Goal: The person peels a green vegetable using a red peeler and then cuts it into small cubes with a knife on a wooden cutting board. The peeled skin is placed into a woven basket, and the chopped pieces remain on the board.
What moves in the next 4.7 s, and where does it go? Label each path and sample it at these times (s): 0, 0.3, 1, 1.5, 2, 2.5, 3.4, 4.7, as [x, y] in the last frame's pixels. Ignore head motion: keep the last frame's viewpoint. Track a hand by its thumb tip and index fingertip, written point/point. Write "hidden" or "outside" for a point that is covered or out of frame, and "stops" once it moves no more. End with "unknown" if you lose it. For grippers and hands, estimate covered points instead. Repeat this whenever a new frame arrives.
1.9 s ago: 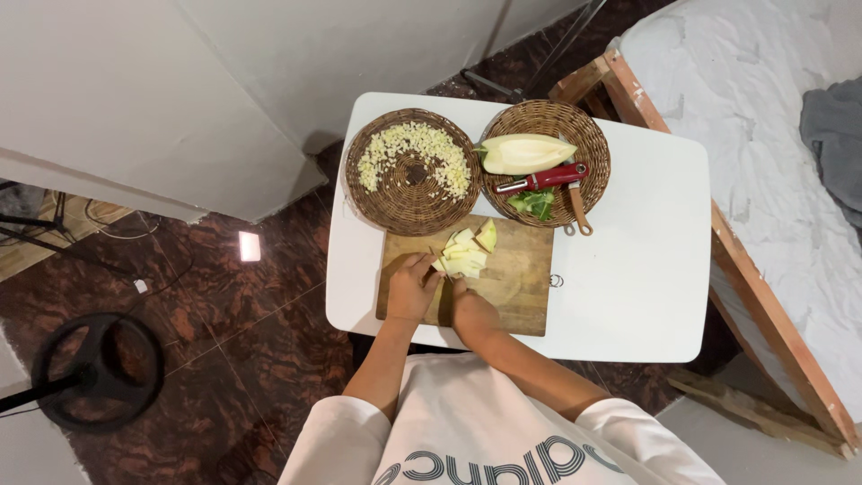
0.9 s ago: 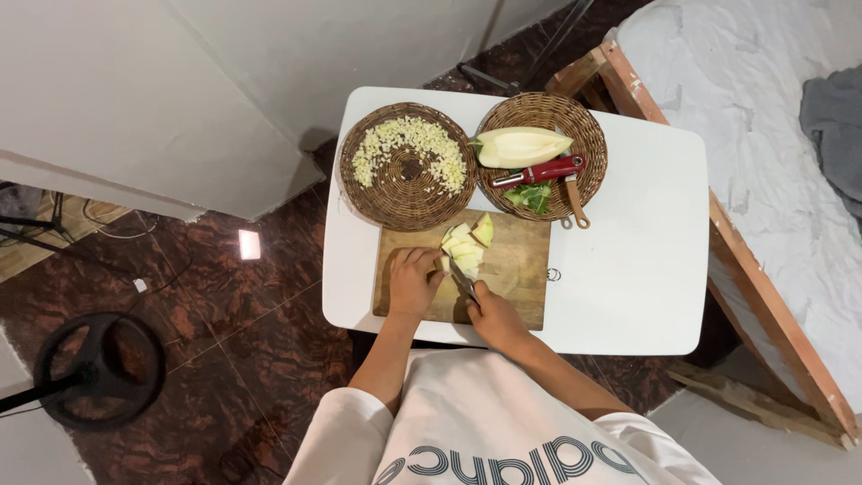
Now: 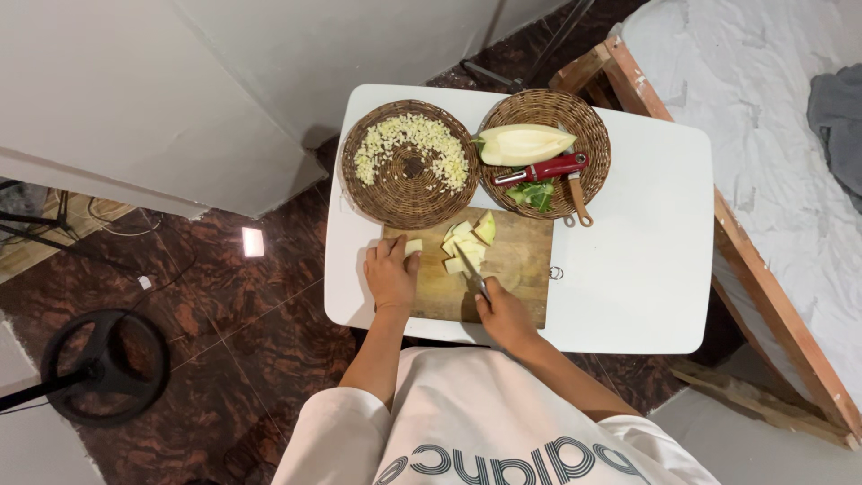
small kitchen knife: [474, 275] [485, 279] [470, 281] [455, 286] [458, 293] [462, 289] [445, 277] [445, 277]
pale vegetable piece: [454, 265] [451, 263] [436, 270] stops
left hand: [417, 256]/[404, 237] [453, 274]/[443, 254] [433, 271]/[432, 265] [437, 278]/[435, 263] [439, 281]/[428, 250] [438, 285]/[441, 258] [434, 275]/[432, 261] [437, 276]/[432, 262]
right hand: [477, 296]/[487, 293] [492, 302]/[500, 298] [486, 313]/[481, 280] [469, 318]/[463, 282] [466, 320]/[466, 288] [466, 313]/[474, 297] [464, 312]/[450, 273] [464, 314]/[451, 276]

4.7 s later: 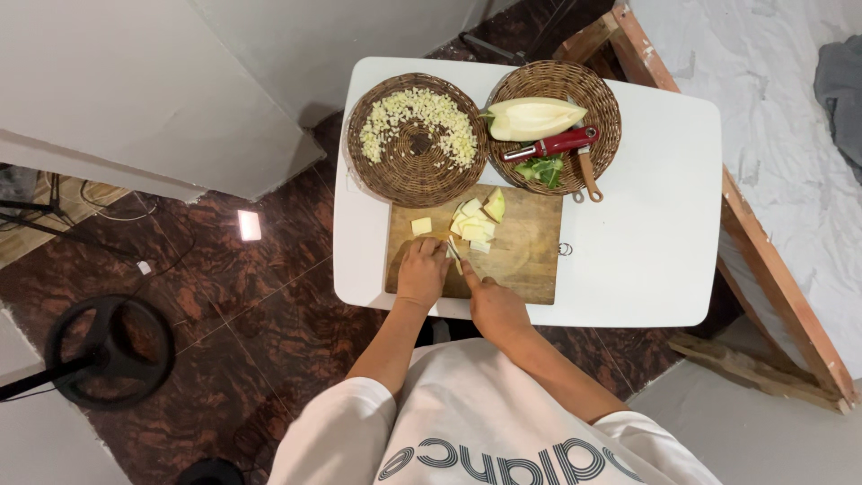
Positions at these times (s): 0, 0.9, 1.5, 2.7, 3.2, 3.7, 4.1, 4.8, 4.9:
right hand: [479, 299]/[466, 261] [478, 300]/[469, 262] [478, 297]/[465, 260] [485, 315]/[471, 277] [472, 298]/[463, 261] [473, 303]/[461, 264] [484, 320]/[474, 277] [469, 303]/[457, 263] [471, 304]/[458, 262]

